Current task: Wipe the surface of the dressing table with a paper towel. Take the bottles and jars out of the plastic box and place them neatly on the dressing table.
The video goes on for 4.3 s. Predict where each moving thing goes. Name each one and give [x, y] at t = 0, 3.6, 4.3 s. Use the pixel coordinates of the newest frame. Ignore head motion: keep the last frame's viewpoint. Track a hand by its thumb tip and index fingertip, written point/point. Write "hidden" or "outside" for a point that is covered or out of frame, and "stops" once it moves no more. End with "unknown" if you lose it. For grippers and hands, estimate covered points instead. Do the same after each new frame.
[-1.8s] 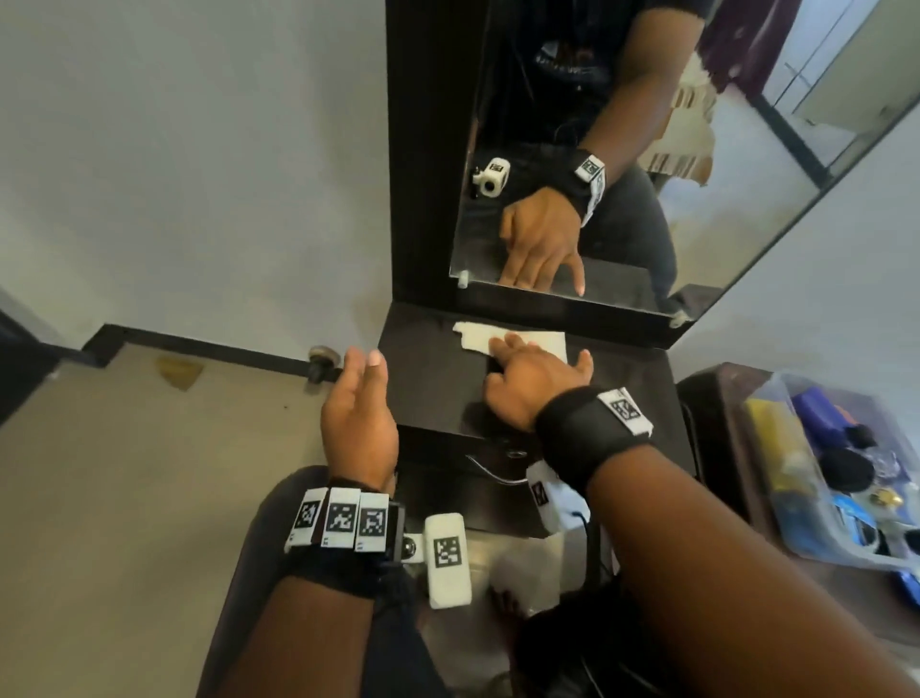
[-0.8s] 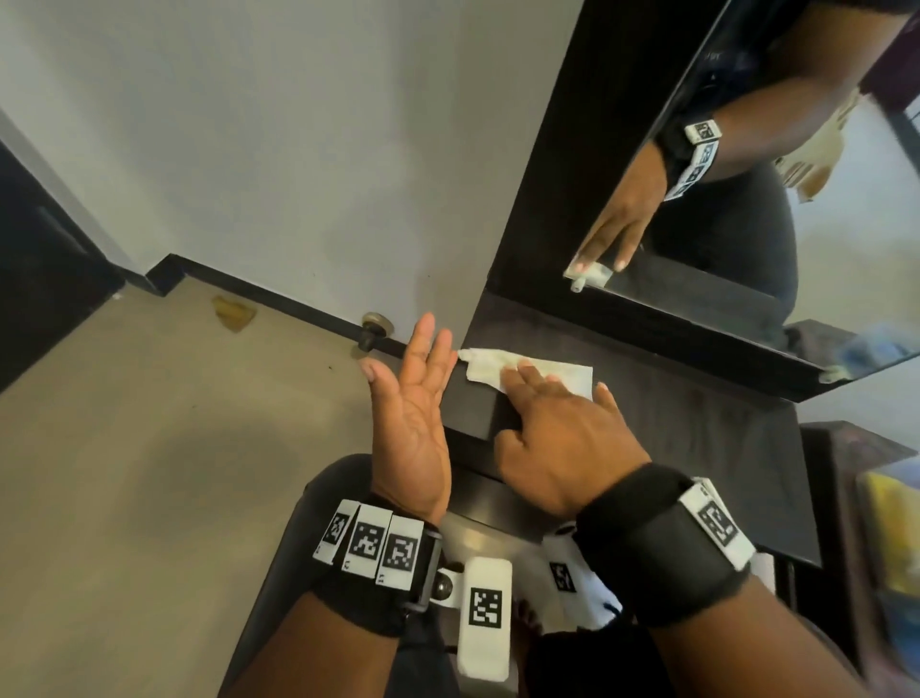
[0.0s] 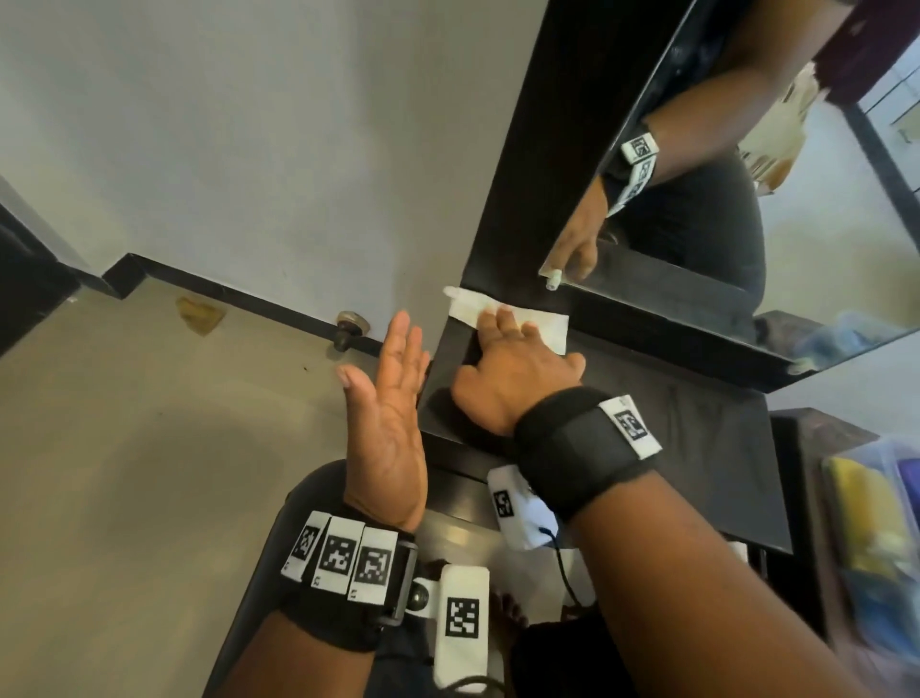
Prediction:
white paper towel: [506, 318] outside outside
left hand: [364, 369]/[417, 308] [491, 446]/[477, 396] [639, 516]/[611, 469]
right hand: [463, 369]/[483, 308] outside outside

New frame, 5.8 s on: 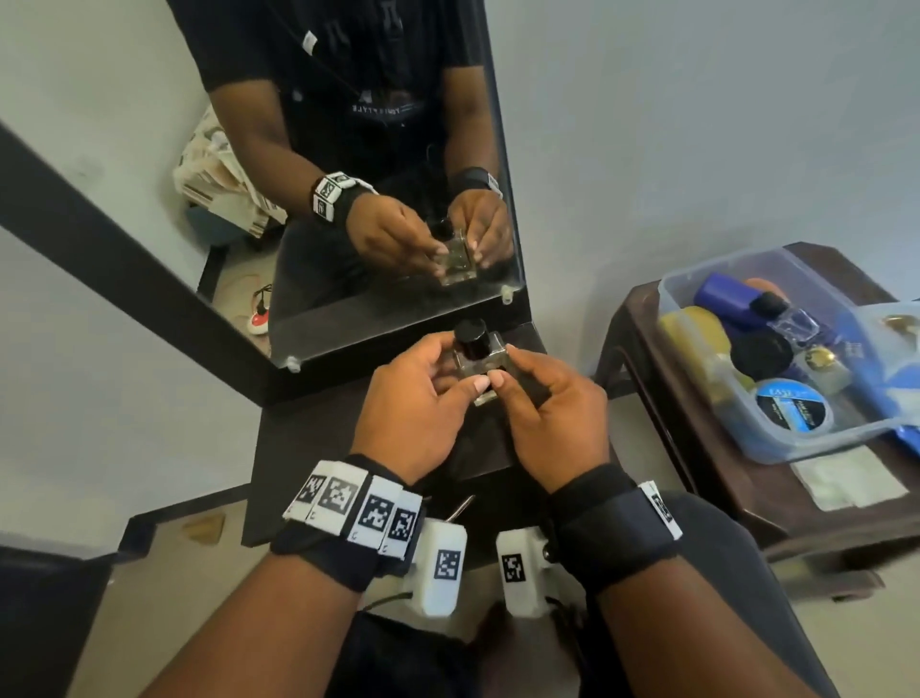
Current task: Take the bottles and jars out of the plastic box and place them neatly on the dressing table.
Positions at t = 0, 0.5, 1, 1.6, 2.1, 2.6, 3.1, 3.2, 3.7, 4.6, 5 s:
square glass perfume bottle with black cap: [480, 360] [508, 337] [508, 331] [507, 319] stops
round glass perfume bottle with wide black cap: [760, 354] [760, 354] [760, 354] [760, 354] [760, 354] [752, 347] [764, 343] [771, 342] [779, 337] [696, 300] [470, 403]
left hand: [484, 379]/[476, 342] [502, 345]/[483, 339] [501, 371]/[497, 337] [523, 383]/[481, 328] [602, 458]/[560, 388] [590, 465]/[557, 386] [590, 468]/[558, 383] [590, 472]/[558, 382] [594, 482]/[558, 380] [585, 443]/[540, 344] [485, 417]/[476, 371]
right hand: [501, 373]/[502, 348] [525, 390]/[533, 319] [519, 390]/[535, 331] [535, 375]/[561, 312] [714, 346]/[766, 305] [731, 356]/[749, 329] [738, 340]/[766, 315] [742, 337]/[771, 315] [755, 337]/[790, 313] [695, 309]/[728, 272] [470, 412]/[471, 365]

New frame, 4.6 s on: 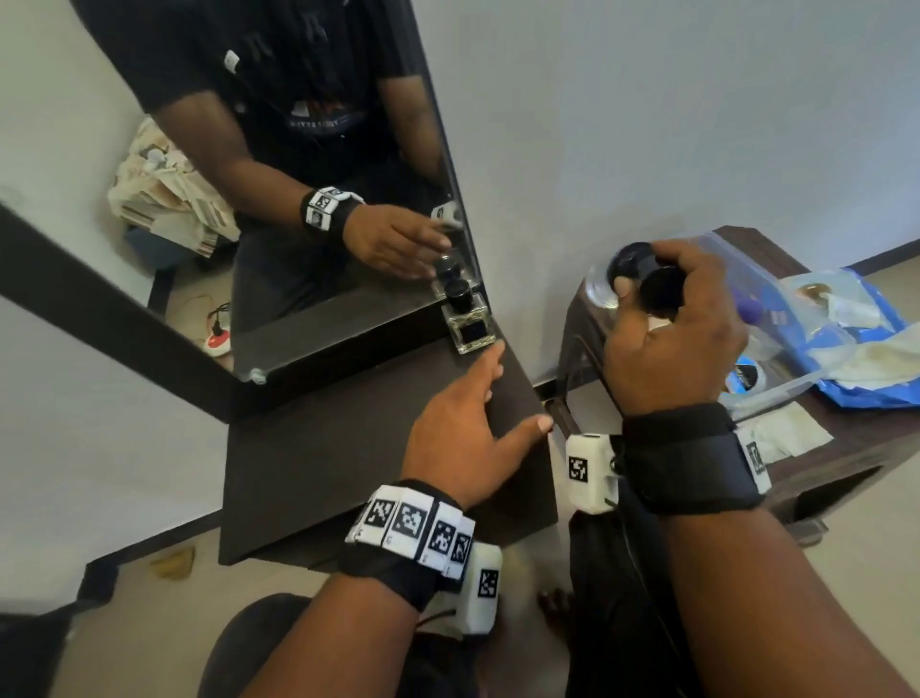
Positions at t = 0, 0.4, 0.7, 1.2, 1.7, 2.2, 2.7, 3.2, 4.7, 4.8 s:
round glass perfume bottle with wide black cap: [637, 279] [436, 394] [444, 412] [461, 353] [480, 345] [483, 346] [477, 340] stops
frosted perfume bottle with gold cap: [748, 339] [748, 339] [748, 339] [748, 339] [748, 339] [748, 339] hidden hidden [665, 284] [568, 327]
left hand: [551, 421]/[502, 333] [455, 406]/[443, 362] [462, 435]/[456, 392] [486, 365]/[472, 341] [474, 369]/[462, 324] [493, 395]/[443, 331] [486, 398]/[448, 357] [499, 409]/[478, 377] [480, 396]/[452, 362] [474, 400]/[436, 361]
right hand: [638, 287]/[662, 252] [441, 400]/[437, 355] [434, 414]/[437, 349] [476, 379]/[476, 341] [489, 362]/[490, 321] [493, 362]/[493, 321] [679, 309]/[692, 294] [705, 350]/[730, 321] [699, 263]/[694, 241] [619, 283]/[607, 271]

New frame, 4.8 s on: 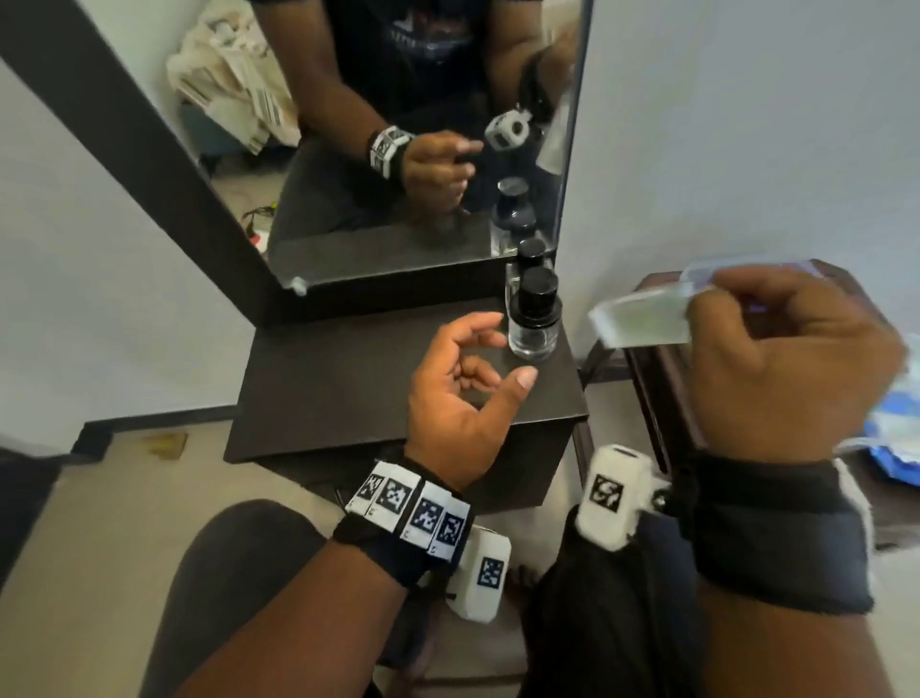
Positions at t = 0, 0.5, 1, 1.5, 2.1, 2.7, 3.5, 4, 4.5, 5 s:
frosted perfume bottle with gold cap: [647, 318] [532, 374] [544, 360] [552, 362] [545, 352] [538, 348] stops
small squat clear perfume bottle with black cap: [770, 353] [770, 353] [770, 353] [770, 353] [770, 353] hidden hidden [599, 397] [445, 395] [447, 388]
left hand: [526, 369]/[496, 318] [549, 384]/[535, 351] [545, 387]/[527, 359] [545, 401]/[532, 343] [535, 383]/[519, 353] [537, 392]/[507, 369] [515, 390]/[512, 376] [506, 426]/[486, 396] [434, 426]/[428, 372] [439, 418]/[428, 379]
right hand: [731, 285]/[720, 269] [577, 321]/[580, 306] [515, 372]/[539, 340] [538, 377]/[558, 330] [556, 366]/[559, 324] [711, 306]/[721, 297] [734, 350]/[727, 318] [593, 379]/[590, 341] [419, 413]/[437, 362] [433, 421]/[453, 359]

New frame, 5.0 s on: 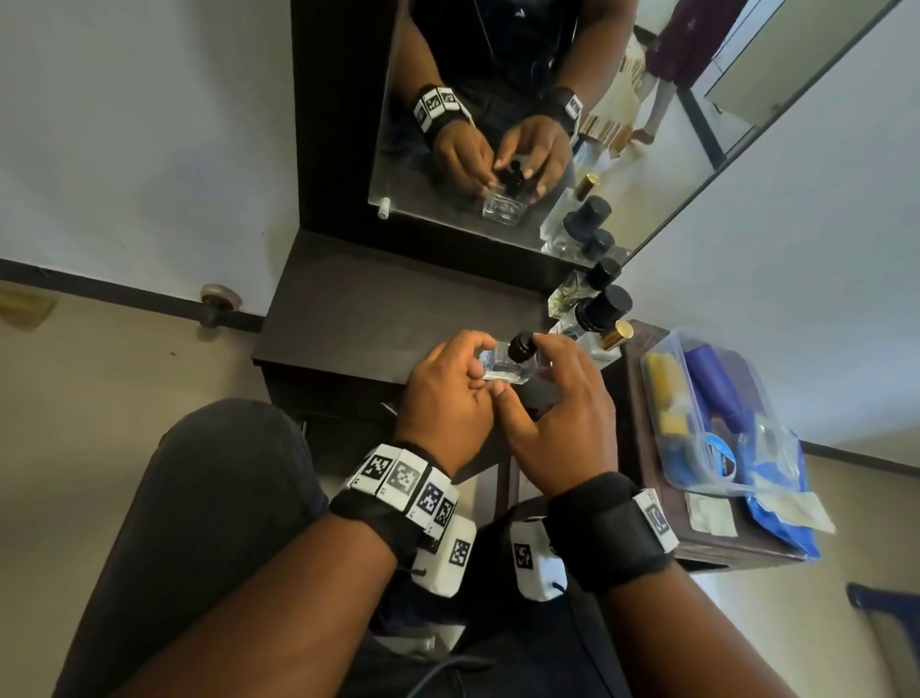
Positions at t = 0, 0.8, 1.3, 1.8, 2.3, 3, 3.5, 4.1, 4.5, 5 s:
small squat clear perfume bottle with black cap: [509, 360] [513, 299] [520, 297] [517, 299] [524, 289] stops
round jar with blue and black label: [716, 458] hidden hidden hidden hidden [716, 450] [710, 441] [642, 414] [454, 305] [367, 251]
left hand: [489, 385]/[495, 347] [507, 376]/[505, 330] [522, 376]/[512, 336] [528, 375]/[517, 345] [529, 377]/[521, 350] [546, 403]/[521, 396] [545, 416]/[526, 397] [573, 444]/[556, 352] [457, 343]/[421, 278] [370, 301]/[324, 242]
right hand: [498, 386]/[531, 337] [509, 330]/[539, 283] [520, 313]/[546, 263] [535, 287]/[545, 271] [542, 267]/[549, 258] [722, 449]/[730, 438] [713, 460]/[700, 430] [665, 379]/[643, 388] [466, 306]/[487, 294] [364, 263]/[375, 237]

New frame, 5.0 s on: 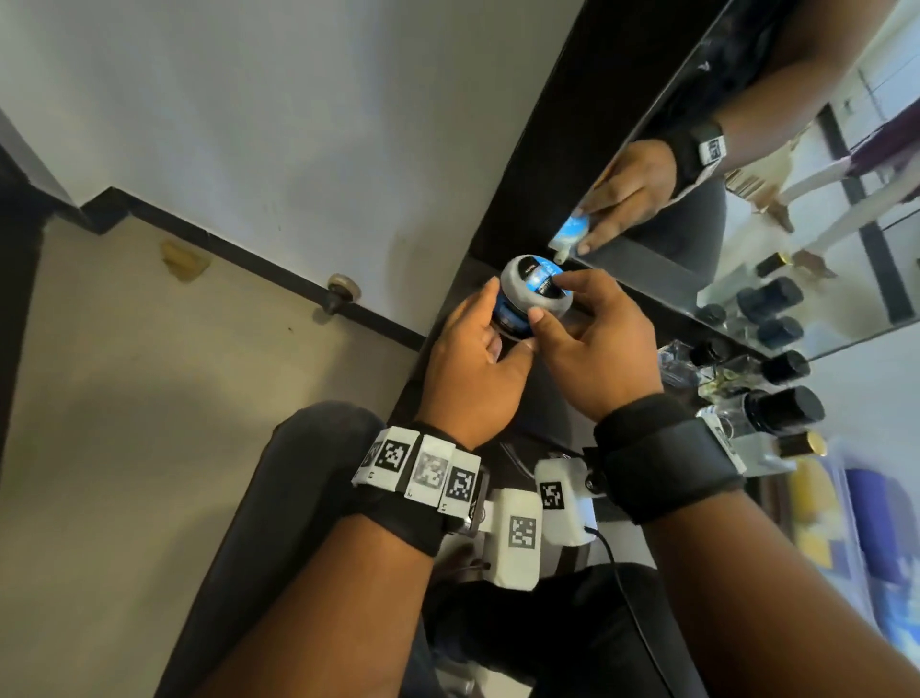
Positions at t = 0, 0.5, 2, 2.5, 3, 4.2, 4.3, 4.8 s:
round jar with blue and black label: [530, 294] [512, 278] stops
yellow tube with white cap: [815, 496] [815, 496] [816, 486] [861, 492] [844, 561] [489, 299] [487, 301] [543, 328]
left hand: [527, 346]/[493, 277] [522, 326]/[479, 263] [669, 464]/[637, 435] [684, 473]/[629, 444] [590, 422]/[591, 384] [478, 329]/[450, 262] [497, 330]/[439, 260] [636, 434]/[636, 389]
right hand: [536, 310]/[552, 286] [539, 309]/[550, 287] [811, 536]/[810, 489] [838, 556]/[841, 511] [746, 602]/[819, 530] [479, 331]/[483, 303] [482, 335]/[482, 307] [646, 443]/[665, 426]

